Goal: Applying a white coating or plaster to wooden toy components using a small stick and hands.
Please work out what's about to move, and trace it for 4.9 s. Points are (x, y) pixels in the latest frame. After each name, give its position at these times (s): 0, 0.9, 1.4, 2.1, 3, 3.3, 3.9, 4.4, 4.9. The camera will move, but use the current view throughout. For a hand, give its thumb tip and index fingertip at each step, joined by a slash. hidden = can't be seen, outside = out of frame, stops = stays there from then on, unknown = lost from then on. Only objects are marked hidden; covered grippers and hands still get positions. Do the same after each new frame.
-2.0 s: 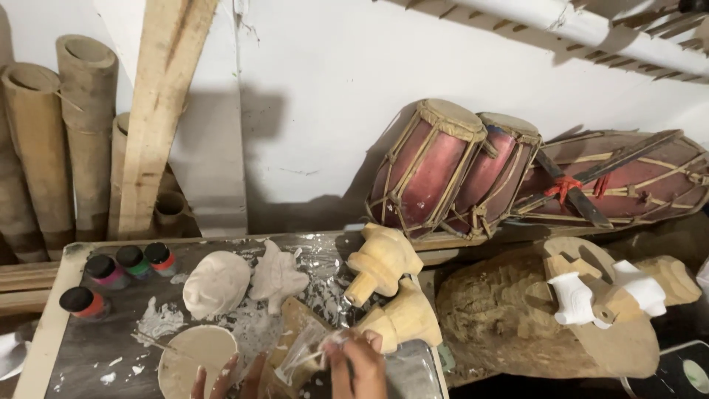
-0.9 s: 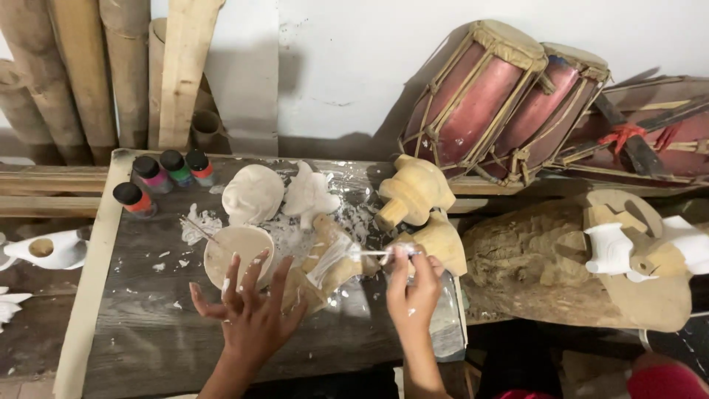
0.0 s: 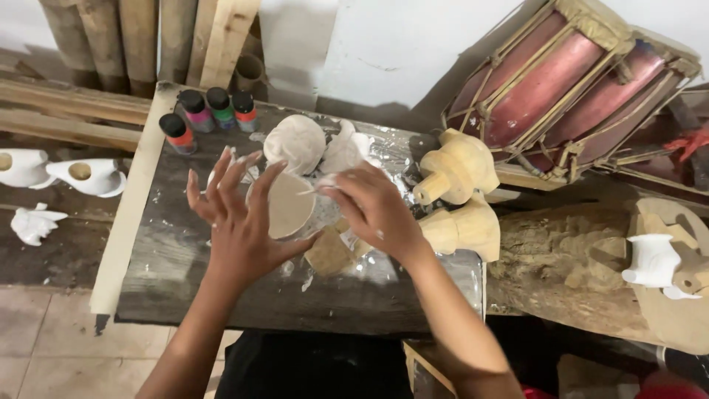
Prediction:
small coating stick: (319, 190) (339, 190) (413, 212) (376, 258) (392, 256) (398, 257) (398, 240) (381, 232) (413, 213)
partly white-coated wooden puppet torso: (338, 244) (338, 244) (363, 223) (372, 217) (376, 215) stops
left hand: (324, 233)/(279, 167) (321, 243)/(282, 170) (333, 241)/(313, 203) (332, 241)/(334, 208) (333, 244)/(336, 206) (332, 250)/(336, 212) (335, 243)/(334, 213) (342, 247)/(329, 213) (337, 249)/(327, 215)
right hand: (327, 195)/(317, 186) (375, 179)/(362, 165) (446, 203)/(431, 211) (389, 268)/(382, 267) (407, 264)/(403, 275) (421, 270)/(420, 275) (419, 250)/(414, 257) (410, 243)/(395, 248) (436, 222)/(427, 219)

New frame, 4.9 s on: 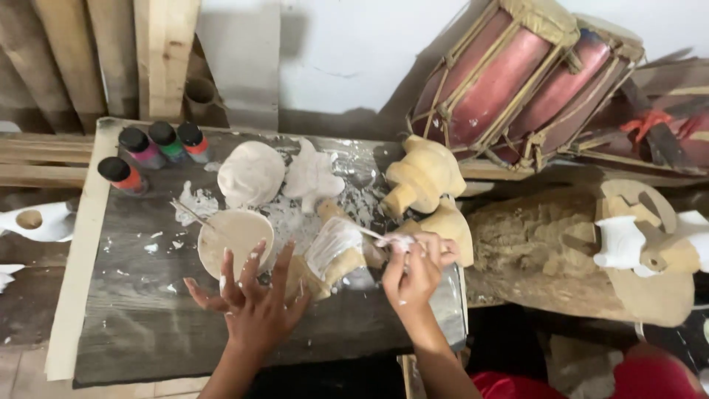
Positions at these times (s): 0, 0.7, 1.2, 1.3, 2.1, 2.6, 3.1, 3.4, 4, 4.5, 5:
small coating stick: (374, 235) (373, 229) (368, 251) (380, 238) hidden hidden (388, 241) (375, 267) (370, 280) (377, 272) (355, 303)
partly white-coated wooden puppet torso: (332, 250) (329, 254) (329, 258) (330, 264) (328, 273) (328, 273) (328, 273) (326, 271) (328, 257) stops
left hand: (304, 279)/(289, 246) (303, 280)/(285, 247) (305, 277)/(283, 241) (306, 280)/(279, 245) (277, 279)/(213, 233) (276, 276)/(213, 230) (290, 284)/(276, 262) (301, 281)/(295, 262) (305, 279)/(293, 261) (300, 280)/(291, 264) (305, 282)/(291, 264)
right hand: (398, 243)/(390, 239) (408, 250)/(402, 245) (388, 266)/(384, 264) (411, 260)/(408, 252) (253, 246)/(240, 246) (249, 245)/(251, 248) (416, 231)/(397, 230) (416, 258)/(402, 259) (383, 314)/(379, 306) (421, 289)/(408, 283) (383, 315)/(376, 316)

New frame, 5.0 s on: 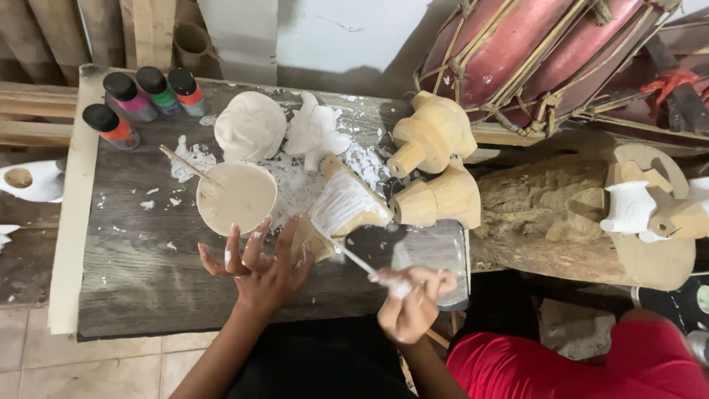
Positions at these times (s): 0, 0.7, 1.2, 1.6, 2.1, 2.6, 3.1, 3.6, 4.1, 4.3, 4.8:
small coating stick: (361, 263) (366, 257) (415, 233) (362, 261) (277, 202) (286, 197) (295, 192) (384, 228) (411, 223) (382, 237) (391, 230)
partly white-coated wooden puppet torso: (340, 206) (338, 209) (338, 209) (338, 210) (324, 217) (324, 217) (324, 217) (324, 217) (335, 212) stops
left hand: (309, 242)/(294, 223) (307, 241)/(289, 220) (307, 241)/(288, 219) (308, 241)/(284, 220) (267, 231)/(197, 221) (272, 228)/(212, 182) (242, 229)/(206, 193) (289, 243)/(264, 224) (303, 235)/(297, 218) stops
right hand: (390, 275)/(382, 276) (384, 285)/(383, 280) (452, 252)/(436, 249) (397, 283)/(382, 275) (316, 204)/(308, 201) (242, 210)/(256, 210) (337, 171)/(328, 168) (444, 219)/(423, 223) (456, 229)/(443, 235) (436, 237)/(416, 240) (442, 234)/(424, 237)

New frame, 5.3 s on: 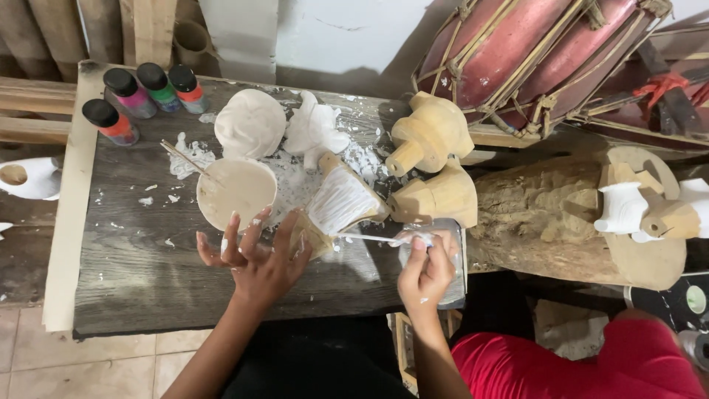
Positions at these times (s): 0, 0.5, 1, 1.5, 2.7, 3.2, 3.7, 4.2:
small coating stick: (374, 238) (377, 237) (375, 237) (391, 227) (395, 231) (380, 238) (366, 251) (373, 248)
right hand: (421, 238)/(406, 246) (428, 235)/(410, 242) (420, 237)/(407, 248) (432, 235)/(419, 241) (437, 243)/(423, 244) (418, 251)/(409, 254) (399, 259)/(390, 264) (406, 258)/(397, 265)

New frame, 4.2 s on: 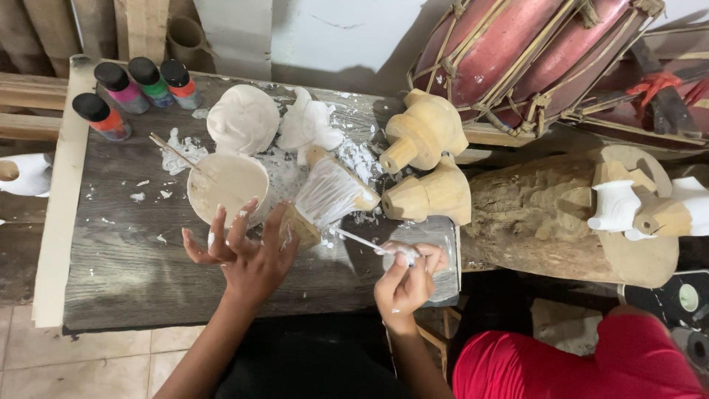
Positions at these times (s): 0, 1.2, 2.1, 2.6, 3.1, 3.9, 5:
small coating stick: (366, 243) (357, 246) (358, 246) (382, 221) (386, 226) (406, 220) (394, 210)
left hand: (294, 216)/(282, 209) (291, 217)/(283, 210) (286, 226)/(284, 209) (299, 226)/(295, 214) (302, 227)/(294, 214) (300, 229)/(294, 218) (295, 230)/(295, 216)
right hand: (399, 253)/(390, 260) (392, 257)/(383, 261) (398, 257)/(380, 255) (413, 230)/(406, 231) (423, 237)/(412, 241) (441, 237)/(435, 241) (424, 219)/(415, 222)

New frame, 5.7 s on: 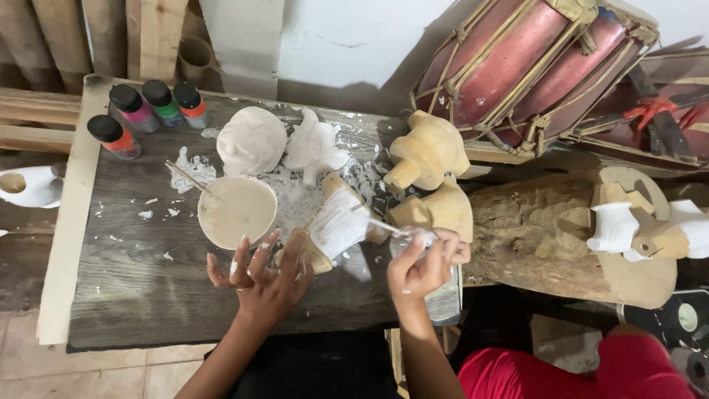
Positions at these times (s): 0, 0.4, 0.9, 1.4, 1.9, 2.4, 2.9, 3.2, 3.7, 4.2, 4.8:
small coating stick: (388, 227) (346, 256) (369, 232) (369, 211) (357, 215) (355, 212) (341, 221) (368, 203) (379, 206) (256, 199) (253, 198)
partly white-coated wooden puppet torso: (338, 223) (339, 224) (338, 226) (338, 229) (338, 227) (337, 230) (338, 229) (341, 232) (345, 231) (328, 239) (323, 236)
left hand: (304, 253)/(300, 240) (308, 253)/(300, 242) (306, 258)/(301, 245) (301, 262)/(299, 247) (301, 263)/(300, 250) (302, 264)/(299, 254) (312, 265)/(305, 256) (311, 266)/(305, 256) (316, 266)/(305, 263) (310, 258)/(294, 243) (293, 254)/(252, 242)
right hand: (418, 236)/(410, 240) (363, 273)/(361, 274) (386, 242)/(387, 252) (397, 212)/(396, 217) (384, 208)/(384, 217) (383, 202)/(380, 217) (366, 203)/(363, 220) (401, 204)/(398, 213) (413, 208)/(405, 208) (263, 207)/(257, 200) (257, 202)/(252, 195)

